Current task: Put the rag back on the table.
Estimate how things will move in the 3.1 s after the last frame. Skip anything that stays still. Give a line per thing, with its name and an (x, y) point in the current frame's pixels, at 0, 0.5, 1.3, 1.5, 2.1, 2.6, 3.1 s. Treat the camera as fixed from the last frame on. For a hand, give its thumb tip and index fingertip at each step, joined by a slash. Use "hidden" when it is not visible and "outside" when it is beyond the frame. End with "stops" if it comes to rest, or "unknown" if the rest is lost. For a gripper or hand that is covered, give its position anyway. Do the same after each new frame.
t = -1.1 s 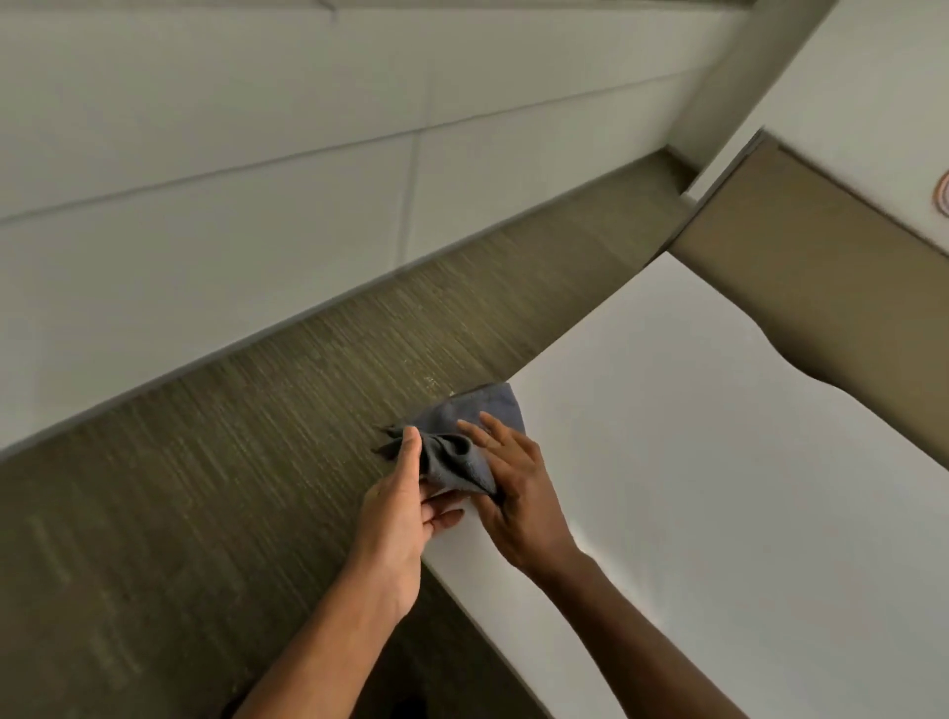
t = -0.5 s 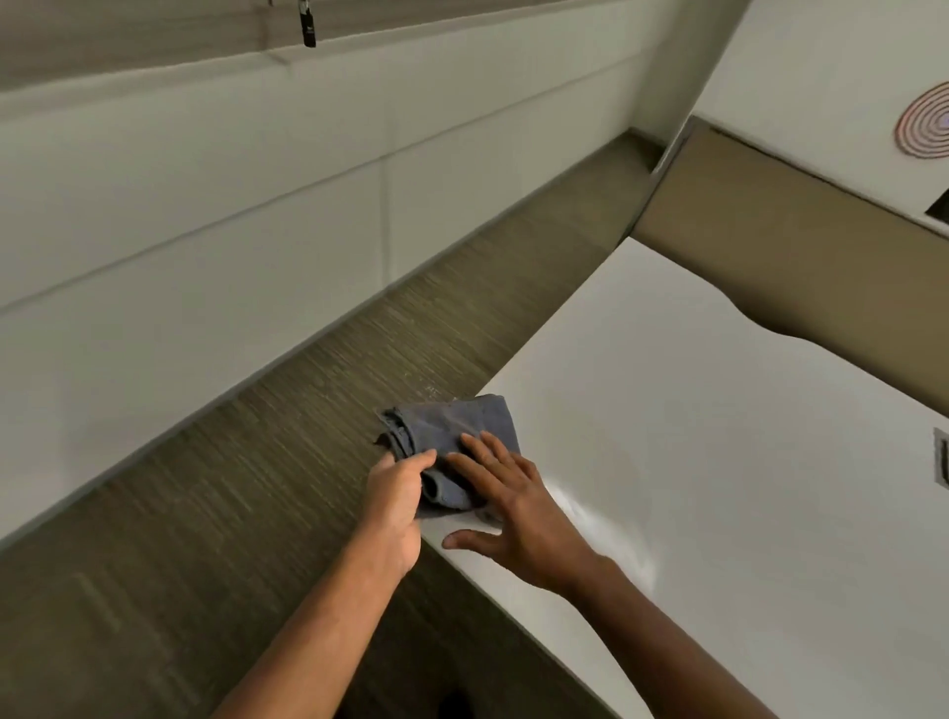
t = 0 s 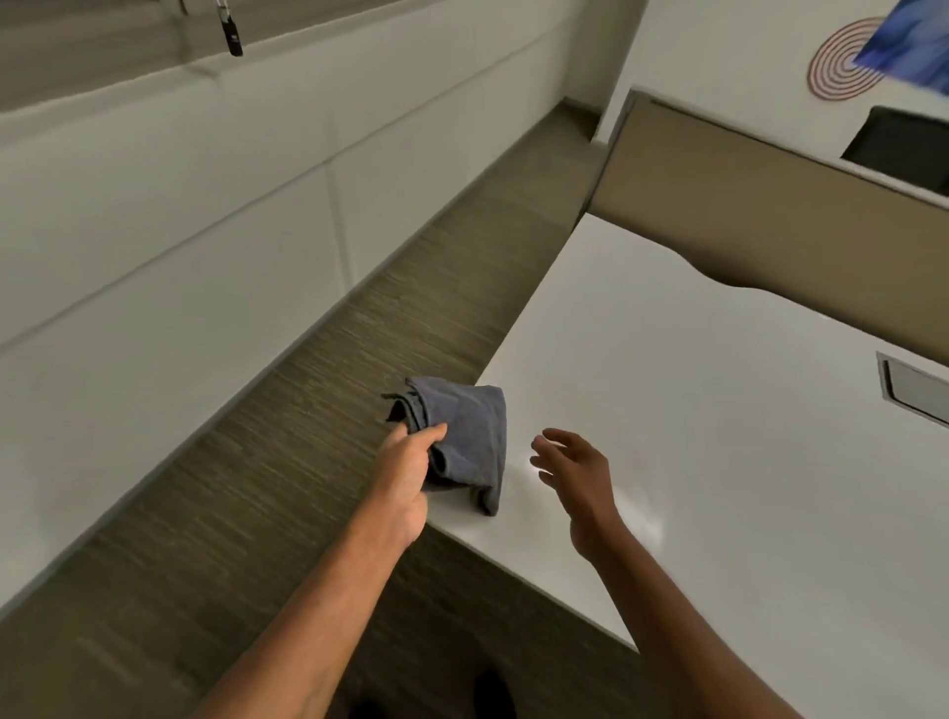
folded gray rag: (457, 437) (500, 404) (634, 349) (649, 320) (635, 260) (624, 272) (631, 263)
left hand: (448, 426)/(442, 405) (485, 383)/(491, 359) (594, 339)/(604, 311) (610, 311)/(617, 281) (605, 249)/(606, 233) (598, 263)/(591, 245) (608, 267)/(596, 247)
right hand: (536, 439)/(542, 433) (548, 420)/(535, 425) (683, 351)/(695, 335) (694, 327)/(706, 311) (669, 270)/(684, 258) (657, 285)/(680, 288) (667, 286)/(681, 280)

